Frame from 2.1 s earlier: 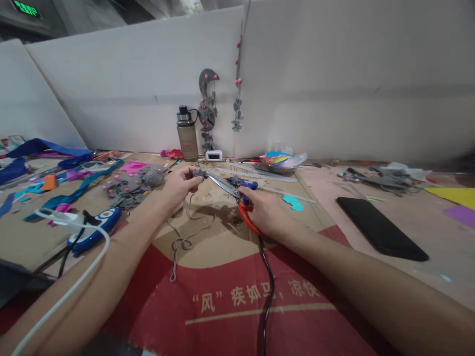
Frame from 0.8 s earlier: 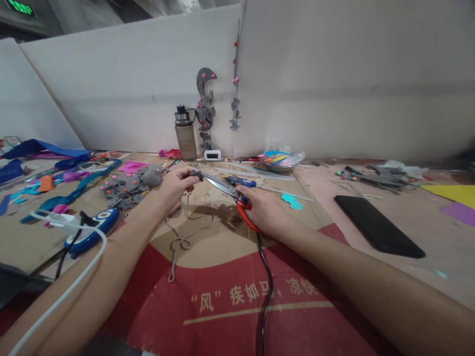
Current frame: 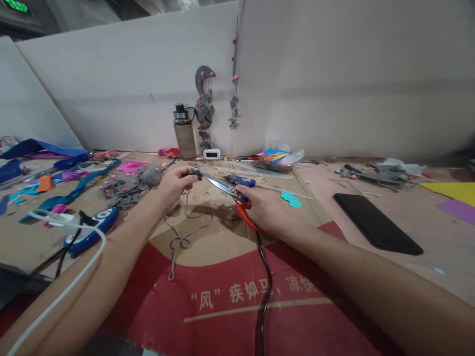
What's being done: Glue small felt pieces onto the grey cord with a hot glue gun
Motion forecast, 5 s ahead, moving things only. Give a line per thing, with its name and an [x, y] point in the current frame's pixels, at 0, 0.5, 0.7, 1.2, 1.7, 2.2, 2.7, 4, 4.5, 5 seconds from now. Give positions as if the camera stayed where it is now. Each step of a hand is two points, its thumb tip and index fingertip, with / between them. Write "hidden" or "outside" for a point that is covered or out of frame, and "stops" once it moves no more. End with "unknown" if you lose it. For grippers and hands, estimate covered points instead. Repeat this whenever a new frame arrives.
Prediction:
scissors with red and yellow handles: [237, 198] [237, 195] [237, 192] [238, 193] [237, 197] [236, 198] [236, 199] [237, 196] [237, 195] [231, 210]
left hand: [199, 178]/[198, 178] [200, 176]/[198, 168] [200, 174]/[196, 162] [202, 176]/[199, 167] [200, 170]/[195, 173] [201, 171]/[196, 175] [201, 171]/[196, 175] [193, 169]/[197, 166] [198, 173]/[191, 160] [188, 165]/[186, 165]
right hand: [243, 202]/[236, 187] [242, 199]/[236, 187] [243, 198]/[236, 184] [246, 199]/[238, 184] [242, 202]/[236, 187] [242, 203]/[235, 188] [242, 203]/[235, 188] [241, 201]/[236, 186] [240, 201]/[235, 187] [239, 214]/[236, 205]

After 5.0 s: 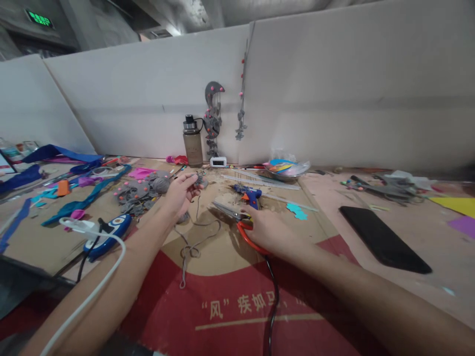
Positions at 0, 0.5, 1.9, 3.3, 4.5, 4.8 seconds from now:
scissors with red and yellow handles: [239, 220] [231, 230] [234, 231] stops
small grey felt piece: [200, 181] [199, 180] [217, 188] [221, 192] stops
grey cord: [189, 248] [188, 248] [199, 243] stops
left hand: [200, 176]/[197, 176] [201, 180]/[203, 175] [218, 191]/[217, 179] [222, 192]/[221, 183] [230, 196]/[229, 184] [222, 191]/[220, 183]
right hand: [247, 225]/[244, 215] [231, 222]/[230, 219] [228, 187]/[225, 186] [231, 196]/[222, 188] [234, 197]/[231, 196] [236, 194]/[231, 190]

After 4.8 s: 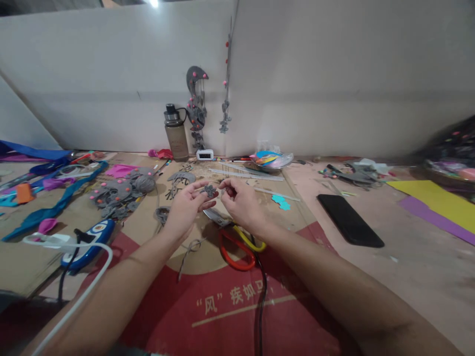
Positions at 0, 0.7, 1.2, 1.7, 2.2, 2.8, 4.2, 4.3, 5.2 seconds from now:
blue hot glue gun: hidden [228, 183] [235, 187] [235, 188] [225, 174] [219, 183] [219, 186] stops
small grey felt piece: [211, 192] [187, 176] [192, 177] [186, 176] stops
left hand: [211, 191]/[208, 182] [190, 180]/[186, 176] [194, 181]/[190, 179] [190, 180]/[183, 180] [189, 180]/[185, 180] [193, 180]/[188, 183] stops
right hand: [224, 193]/[219, 189] [223, 187]/[230, 190] [238, 195]/[240, 191] [237, 193]/[241, 197] [224, 192]/[223, 183] [220, 197]/[218, 193] stops

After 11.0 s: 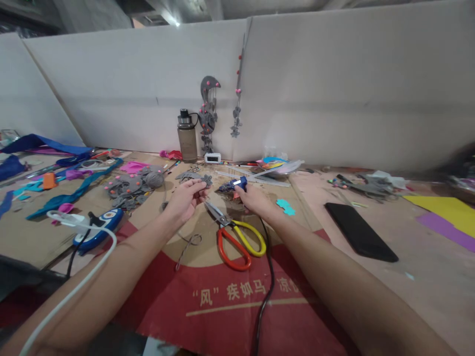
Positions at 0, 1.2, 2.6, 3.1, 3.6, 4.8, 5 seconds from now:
blue hot glue gun: [235, 186] [240, 201] stops
small grey felt piece: [206, 181] [213, 190] [221, 198] hidden hidden hidden hidden
left hand: [208, 184]/[204, 184] [213, 192]/[207, 189] [225, 197]/[220, 202] [226, 179]/[225, 188] [236, 190]/[231, 191] [233, 220]/[231, 214] [229, 227]/[228, 220]
right hand: [234, 186]/[237, 195] [236, 184]/[238, 183] [222, 197]/[225, 193] [236, 184]/[233, 188] [233, 187]/[233, 187] [248, 170]/[248, 174] [242, 187]/[241, 188]

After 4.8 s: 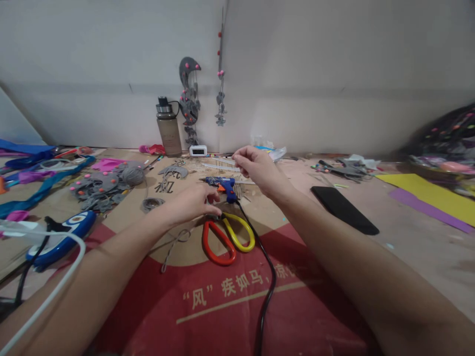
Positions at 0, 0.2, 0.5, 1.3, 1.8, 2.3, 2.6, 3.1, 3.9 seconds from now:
small grey felt piece: hidden hidden [213, 206] [203, 177] [195, 172] [206, 172] [211, 178] [213, 178] [227, 161]
grey cord: [180, 236] [181, 235] [180, 236] [186, 226] stops
left hand: [222, 211]/[220, 206] [218, 219]/[216, 212] [217, 207]/[211, 204] [208, 175]/[203, 181] [199, 177]/[201, 174] [208, 176]/[204, 173] [210, 179]/[206, 177] [220, 187]/[212, 181] [199, 173]/[198, 163]
right hand: [234, 156]/[234, 160] [229, 176]/[228, 177] [227, 198]/[222, 199] [242, 154]/[245, 149] [236, 158]/[228, 150] [223, 170]/[218, 169] [219, 172]/[217, 173] [220, 174]/[220, 178] [233, 163]/[237, 168]

